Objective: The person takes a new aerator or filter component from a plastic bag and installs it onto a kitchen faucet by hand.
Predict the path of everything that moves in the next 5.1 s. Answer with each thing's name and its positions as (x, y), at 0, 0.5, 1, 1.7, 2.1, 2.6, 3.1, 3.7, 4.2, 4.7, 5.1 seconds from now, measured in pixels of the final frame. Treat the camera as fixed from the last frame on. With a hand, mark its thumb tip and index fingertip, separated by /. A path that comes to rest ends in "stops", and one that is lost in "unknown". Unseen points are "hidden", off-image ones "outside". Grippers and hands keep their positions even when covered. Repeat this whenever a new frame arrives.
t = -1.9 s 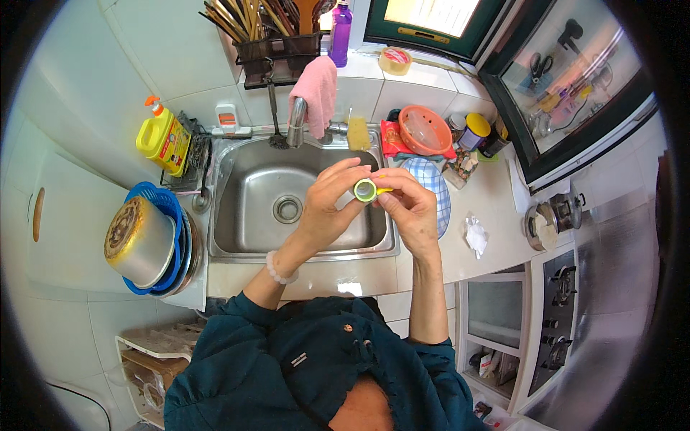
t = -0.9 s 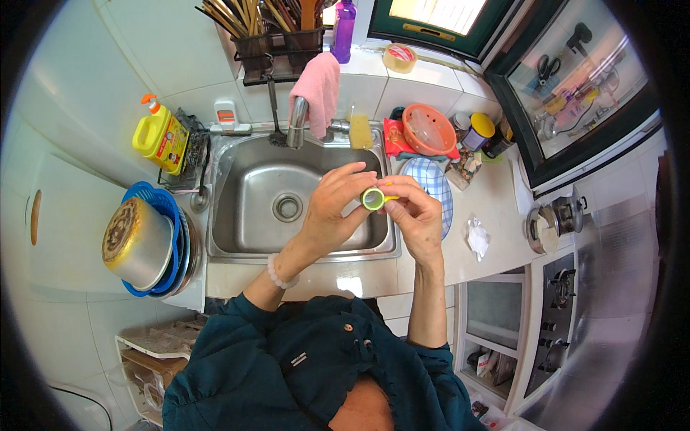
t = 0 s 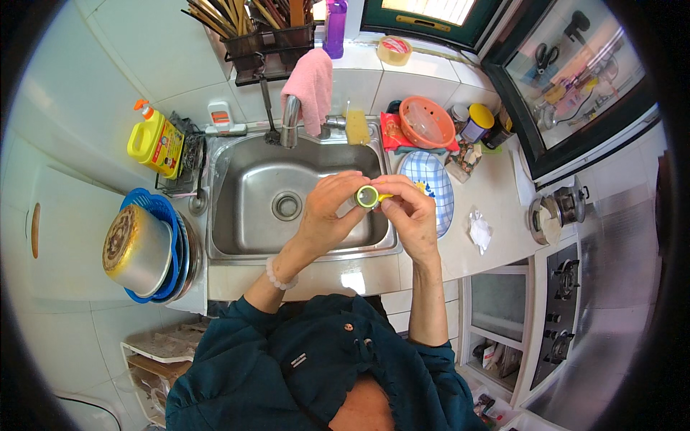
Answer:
clear faucet filter with green connector: (368, 196) (370, 195) (380, 185) (378, 176) (378, 173) (376, 176) (376, 176) (379, 177) (377, 181) (364, 204) (390, 233)
left hand: (367, 206)/(368, 183) (377, 211)/(367, 176) (382, 213)/(368, 171) (381, 202)/(368, 160) (380, 197)/(366, 156) (376, 203)/(369, 163) (376, 202)/(366, 165) (376, 202)/(366, 167) (375, 201)/(366, 171) (358, 224)/(357, 195) (326, 247)/(321, 209)
right hand: (381, 205)/(375, 188) (393, 190)/(383, 179) (411, 174)/(391, 169) (410, 167)/(391, 164) (413, 165)/(392, 160) (402, 185)/(397, 160) (406, 185)/(397, 158) (411, 181)/(401, 148) (410, 193)/(401, 158) (380, 215)/(376, 191) (390, 243)/(391, 228)

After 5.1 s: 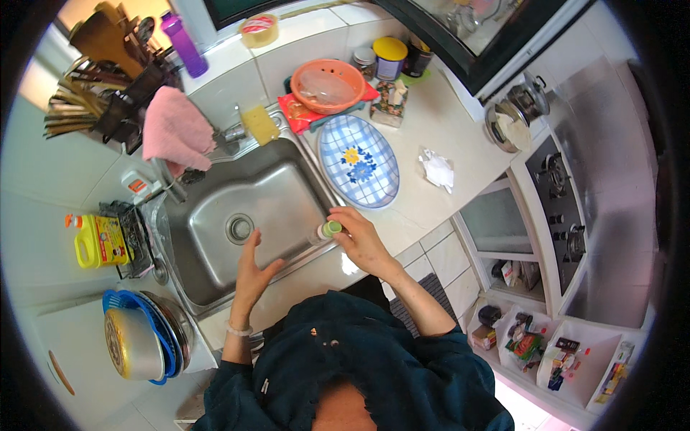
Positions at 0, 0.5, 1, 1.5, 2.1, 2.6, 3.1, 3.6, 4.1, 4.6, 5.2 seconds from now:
clear faucet filter with green connector: (327, 231) (373, 171) (372, 163) (371, 156) stops
clear plastic bag: (437, 169) (437, 169) (437, 169) (429, 174) (424, 176) (447, 166) (427, 143) (427, 134) (429, 136) (447, 141) (447, 142)
left hand: (280, 264)/(258, 230) (305, 244)/(287, 211) (315, 242)/(295, 211) (370, 227)/(358, 190) (420, 180)/(421, 181) (429, 155)/(433, 159) (394, 119)/(404, 127) (417, 156)/(409, 139) (390, 161)/(398, 138) (424, 175)/(409, 117) (401, 128)/(407, 128)
right hand: (336, 236)/(330, 221) (376, 179)/(374, 162) (369, 172)/(368, 147) (435, 189)/(440, 165) (427, 196)/(433, 184) (457, 137)/(449, 133) (445, 117)/(439, 110) (453, 114)/(450, 105) (469, 143)/(446, 140) (472, 151)/(465, 137) (473, 150)/(467, 139)

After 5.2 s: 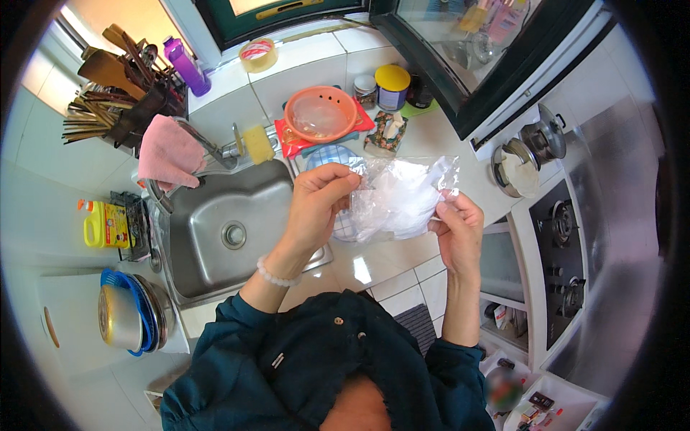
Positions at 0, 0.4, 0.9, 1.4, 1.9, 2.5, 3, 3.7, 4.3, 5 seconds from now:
clear plastic bag: (401, 196) (406, 195) (426, 196) (405, 204) (399, 234) (411, 234) (405, 237) (390, 241) stops
left hand: (353, 177)/(359, 178) (362, 172)/(367, 177) (381, 189)/(390, 190) (387, 197)/(388, 202) (401, 200)/(400, 209) (410, 217)/(411, 207) (398, 217)/(395, 215) (394, 222)/(394, 220) (389, 227)/(387, 229) (388, 230)/(387, 231)
right hand: (439, 203)/(436, 190) (443, 200)/(437, 187) (458, 208)/(450, 197) (444, 216)/(462, 191) (409, 221)/(406, 213) (422, 209)/(417, 212) (417, 213)/(416, 212) (400, 224)/(397, 218) (399, 228)/(396, 225) (395, 223)/(393, 222)

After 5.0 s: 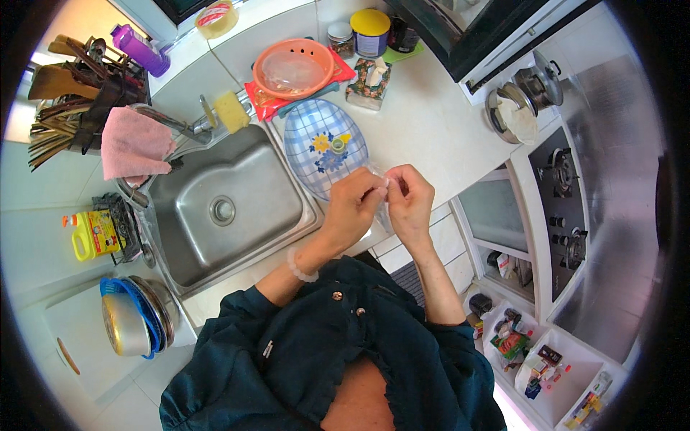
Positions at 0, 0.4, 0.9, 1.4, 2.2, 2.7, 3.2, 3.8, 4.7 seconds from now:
clear plastic bag: (383, 199) (372, 174) (377, 180) (378, 180) (380, 192) (383, 190) (383, 193) (381, 203) (377, 187)
left hand: (383, 189)/(382, 189) (364, 185)/(365, 185) (373, 197)/(378, 197) (373, 198)/(377, 195) (375, 187)/(375, 192) (376, 192)/(379, 190) (379, 192)/(382, 192) (374, 190)/(372, 191) (372, 190)/(373, 190)

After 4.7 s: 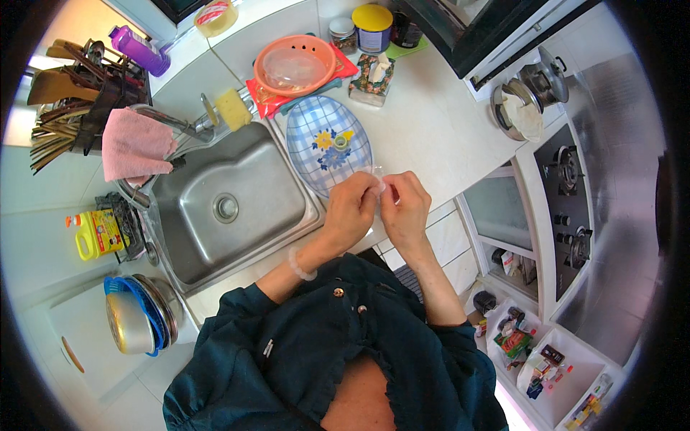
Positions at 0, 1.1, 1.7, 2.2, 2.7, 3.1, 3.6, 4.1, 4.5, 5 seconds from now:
clear plastic bag: (379, 186) (376, 202) (375, 218) (379, 191) (385, 192) (382, 192) (383, 197) (394, 197) (381, 193) (378, 204)
flat white rounded filter pad: hidden hidden hidden hidden hidden hidden hidden (417, 184) (433, 134) (364, 141)
left hand: (375, 189)/(376, 189) (372, 202)/(373, 197) (379, 217)/(378, 219) (366, 179)/(368, 181) (377, 207)/(373, 167) (369, 200)/(370, 172) (368, 203)/(376, 180) (379, 202)/(389, 186) (366, 204)/(373, 187) (360, 215)/(367, 198)
right hand: (386, 187)/(384, 183) (382, 200)/(379, 200) (381, 206)/(383, 206) (398, 191)/(399, 192) (409, 189)/(409, 186) (403, 204)/(397, 193) (402, 203)/(398, 191) (434, 177)/(432, 175) (452, 143)/(449, 140) (380, 134)/(376, 134)

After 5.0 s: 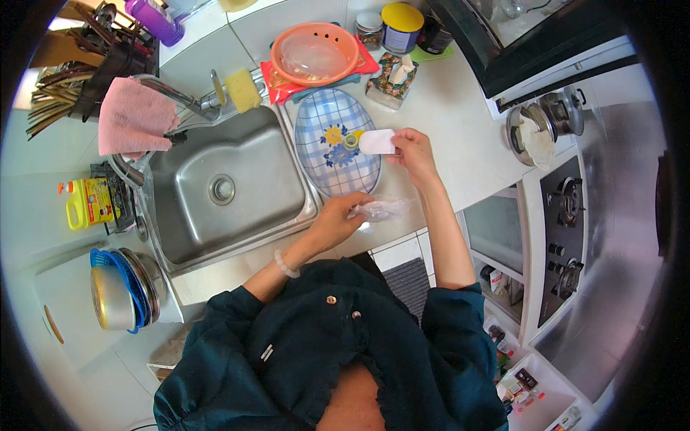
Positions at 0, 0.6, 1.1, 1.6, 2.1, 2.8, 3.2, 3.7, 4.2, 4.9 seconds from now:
clear plastic bag: (383, 210) (383, 208) (390, 221) (393, 233) (405, 230) (411, 234) (410, 240) (402, 228) (407, 209) (402, 200)
soft white filter cloth: (378, 209) (382, 208) (389, 220) (416, 220) (427, 215) (435, 210) (432, 211) (431, 195) (433, 184) (416, 169)
left hand: (362, 218)/(372, 202) (370, 216)/(381, 197) (374, 222)/(383, 208) (394, 216)/(400, 213) (418, 197)/(424, 201) (426, 194)/(432, 197) (425, 213)/(441, 197) (414, 205)/(427, 200) (408, 178)/(419, 171) (406, 181)/(409, 178)
right hand: (395, 138)/(391, 137) (412, 199)/(404, 194) (406, 225)/(401, 213) (442, 191)/(436, 193) (443, 180)/(441, 185) (455, 166)/(454, 170) (450, 164)/(450, 170) (462, 151)/(457, 155) (455, 132)/(452, 137) (436, 110)/(434, 115)

